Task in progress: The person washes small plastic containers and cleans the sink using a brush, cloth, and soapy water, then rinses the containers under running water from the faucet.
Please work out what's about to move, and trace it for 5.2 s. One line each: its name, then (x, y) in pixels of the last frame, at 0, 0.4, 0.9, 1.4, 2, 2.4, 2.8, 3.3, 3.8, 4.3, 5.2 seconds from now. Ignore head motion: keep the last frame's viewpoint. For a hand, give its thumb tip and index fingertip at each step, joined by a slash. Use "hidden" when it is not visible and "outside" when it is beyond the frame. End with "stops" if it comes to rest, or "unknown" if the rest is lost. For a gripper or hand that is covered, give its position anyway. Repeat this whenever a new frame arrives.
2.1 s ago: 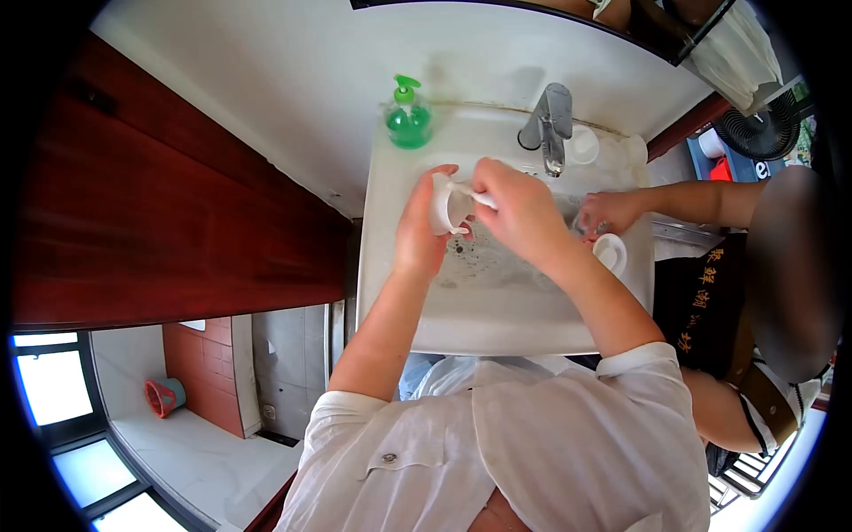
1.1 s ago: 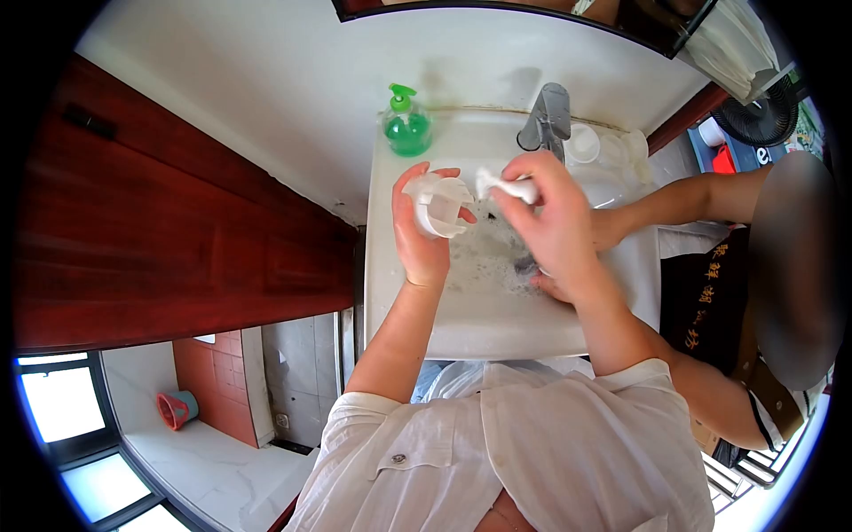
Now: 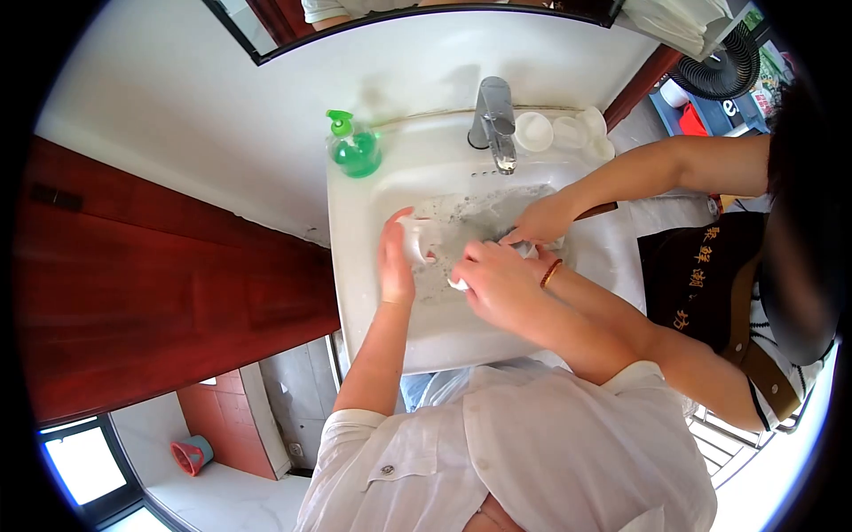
white plastic container: (419, 241) (438, 268) (449, 264) (455, 254) (461, 240) (466, 230) (492, 250) (494, 246) (499, 243) (520, 233) (583, 113)
white cloth: (458, 282) (448, 282) hidden hidden hidden (497, 241) (498, 254) (500, 274) (513, 275) (522, 268) (573, 144)
left hand: (395, 224)/(410, 210) (432, 248)/(444, 247) (441, 238)/(446, 237) (463, 243)/(454, 224) (442, 234)/(437, 240) (476, 242)/(457, 207) (495, 262)/(494, 230) (498, 269)/(489, 221) (505, 268)/(499, 220) (520, 263)/(513, 214) (471, 280)/(474, 266)
right hand: (473, 283)/(463, 274) (455, 285)/(450, 276) (466, 278)/(458, 272) (474, 251)/(475, 246) (463, 247)/(465, 237) (495, 252)/(494, 233) (496, 247)/(489, 235) (512, 248)/(491, 235) (516, 261)/(508, 256) (525, 246)/(512, 245) (592, 127)/(584, 137)

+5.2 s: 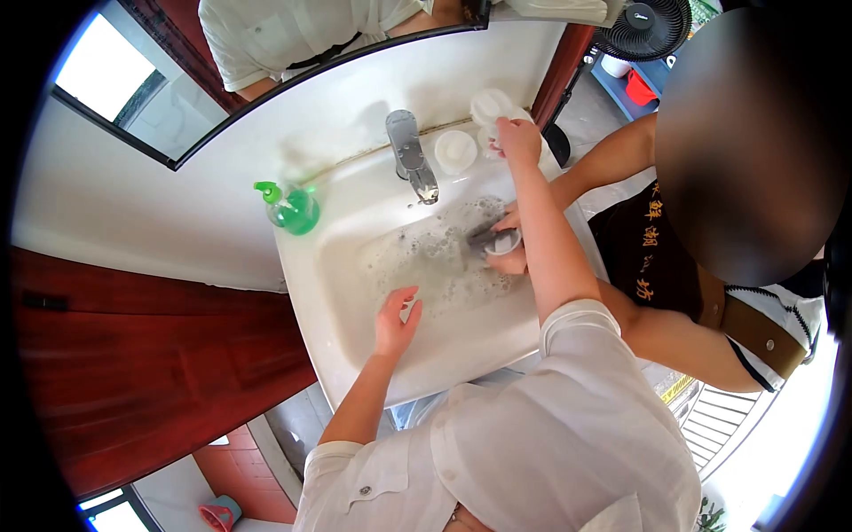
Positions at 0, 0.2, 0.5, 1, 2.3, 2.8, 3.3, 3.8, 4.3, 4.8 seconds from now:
white plastic container: (491, 109) (524, 98) (550, 107) (577, 154) (521, 117) (490, 140) (395, 237) (353, 266) (392, 237) (396, 231)
white cloth: (490, 144) (533, 136) (560, 144) (574, 191) hidden (527, 170) (441, 213) (424, 241) (448, 257) (446, 259)
left hand: (416, 303)/(415, 289) (417, 304)/(416, 293) (470, 226)/(471, 228) (508, 150)/(510, 161) (493, 186)/(496, 189) (471, 189)/(483, 192) (374, 221)/(403, 222) (327, 244)/(359, 253) (363, 240)/(390, 236) (380, 242)/(396, 241)
right hand: (504, 121)/(500, 132) (544, 105)/(539, 117) (561, 123)/(556, 132) (580, 174)/(575, 182) (532, 116)/(534, 117) (516, 142)/(517, 147) (421, 205)/(419, 203) (407, 230)/(406, 227) (434, 245)/(436, 244) (435, 250)/(437, 250)

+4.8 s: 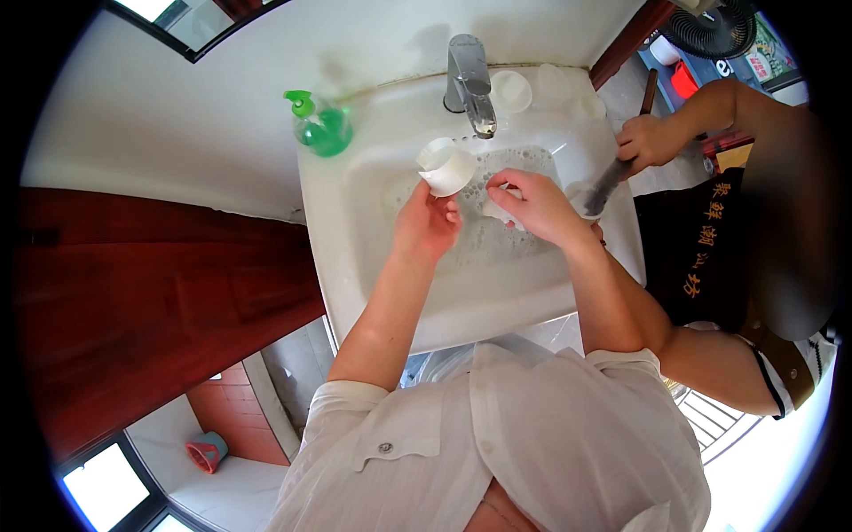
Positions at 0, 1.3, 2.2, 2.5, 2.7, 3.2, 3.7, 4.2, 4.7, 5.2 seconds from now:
white plastic container: (446, 166) (435, 191) (435, 197) (435, 193) (441, 193) (430, 197) (420, 193) (420, 192) (421, 195) (408, 189)
white cloth: (503, 207) (427, 168) (435, 187) (468, 161) (451, 166) (431, 185) (438, 164) (434, 160) (446, 155) (427, 176)
left hand: (425, 176)/(444, 177) (409, 176)/(439, 164) (414, 184)/(453, 171) (419, 188)/(455, 178) (418, 185)/(453, 174) (392, 183)/(436, 174) (416, 191)/(413, 179) (389, 184)/(400, 179) (381, 184)/(396, 179) (390, 188)/(395, 179)
right hand: (494, 195)/(493, 195) (431, 169)/(430, 153) (437, 190)/(442, 176) (462, 161)/(467, 155) (443, 168)/(451, 157) (429, 188)/(442, 173) (434, 165)/(446, 154) (429, 161)/(443, 155) (437, 159)/(447, 154) (424, 173)/(439, 164)

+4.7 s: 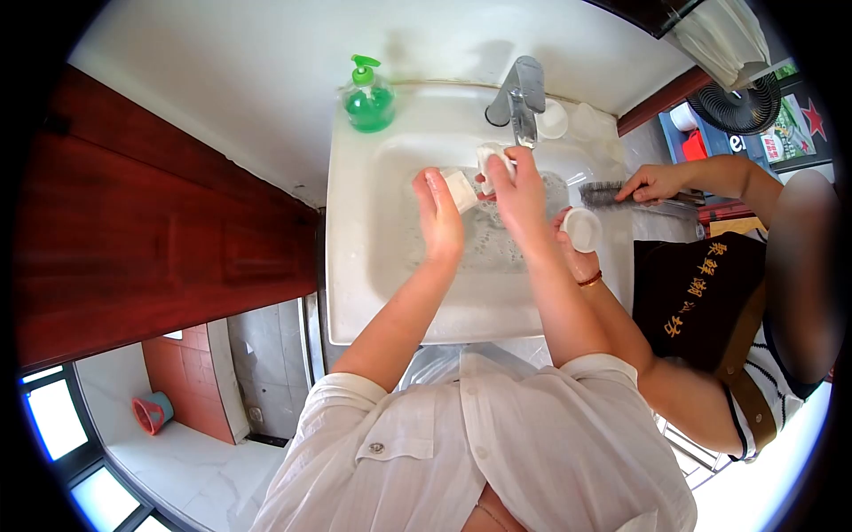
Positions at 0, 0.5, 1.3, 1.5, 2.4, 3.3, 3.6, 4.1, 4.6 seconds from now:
white plastic container: (459, 192) (449, 182) (461, 179) (474, 188) (477, 197) (488, 208) (502, 221) (511, 236) (490, 217)
white cloth: (494, 161) (476, 175) (502, 190) (522, 170) (506, 197) (515, 203) (526, 192) (526, 199) (528, 201)
left hand: (429, 170)/(435, 171) (437, 176)/(435, 171) (450, 170)/(457, 155) (464, 190)/(463, 158) (479, 193)/(471, 167) (504, 231)/(483, 184) (499, 245)/(496, 191) (505, 255)/(512, 213) (486, 214)/(493, 190)
right hand: (486, 162)/(494, 161) (475, 170)/(489, 167) (482, 196)/(499, 184) (514, 164)/(525, 165) (495, 198)/(515, 190) (504, 204)/(521, 195) (513, 197)/(522, 198) (518, 201)/(522, 200) (527, 193)/(523, 208)

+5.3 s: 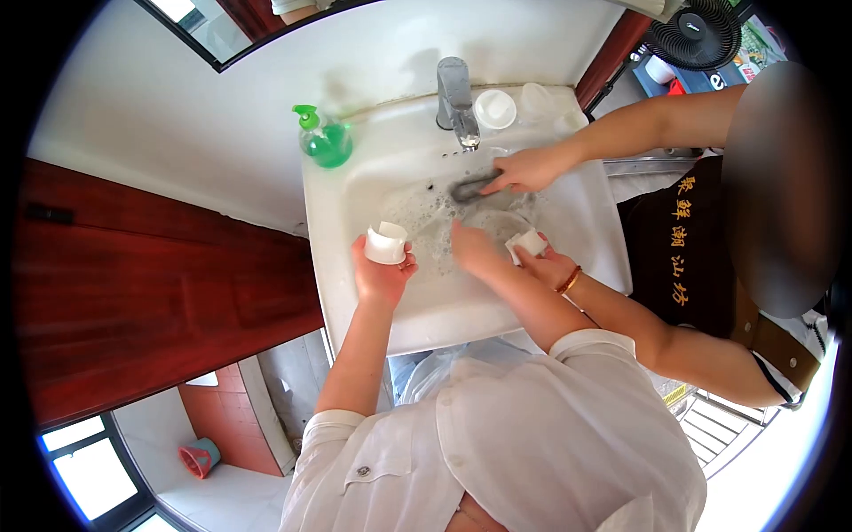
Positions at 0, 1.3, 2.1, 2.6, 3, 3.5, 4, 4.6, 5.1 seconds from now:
white plastic container: (386, 243) (388, 272) (382, 275) (379, 279) (376, 280) (392, 277) (386, 203) (383, 219) (382, 217)
gray bottle brush with brown handle: (490, 182) (490, 182) (490, 182) (490, 182) (490, 182) (470, 217) (412, 216) (399, 226) (404, 226)
left hand: (366, 235)/(398, 234) (370, 255)/(397, 262) (367, 258)/(393, 265) (365, 261)/(391, 269) (358, 264)/(386, 267) (378, 262)/(398, 255) (378, 189)/(395, 184) (378, 212)/(390, 196) (376, 210)/(389, 197)
right hand: (458, 242)/(457, 232) (471, 212)/(469, 203) (472, 211)/(467, 209) (467, 200)/(467, 197) (456, 205)/(458, 204) (452, 216)/(454, 202) (418, 207)/(415, 199) (473, 190)/(468, 189) (470, 193)/(472, 194)

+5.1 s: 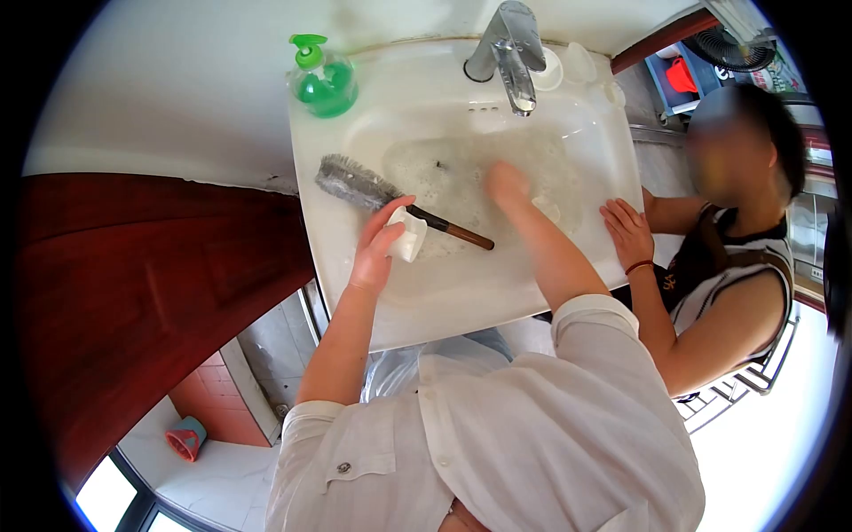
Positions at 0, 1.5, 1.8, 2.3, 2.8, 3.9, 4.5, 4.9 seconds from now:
gray bottle brush with brown handle: (403, 206) (415, 213) (414, 215) (407, 216) (399, 209) (423, 206) (436, 210) (436, 211)
left hand: (399, 227)/(411, 201) (405, 227)/(418, 205) (403, 227)/(416, 204) (404, 232)/(414, 208) (399, 235)/(411, 209) (401, 232)/(417, 206) (407, 243)/(416, 209) (413, 239)/(416, 202)
right hand: (490, 175)/(490, 174) (478, 186)/(479, 180) (481, 197)/(481, 194) (498, 189)/(502, 164) (411, 88)/(406, 77) (506, 105)/(507, 100) (629, 166)/(627, 151) (604, 234)/(603, 232)

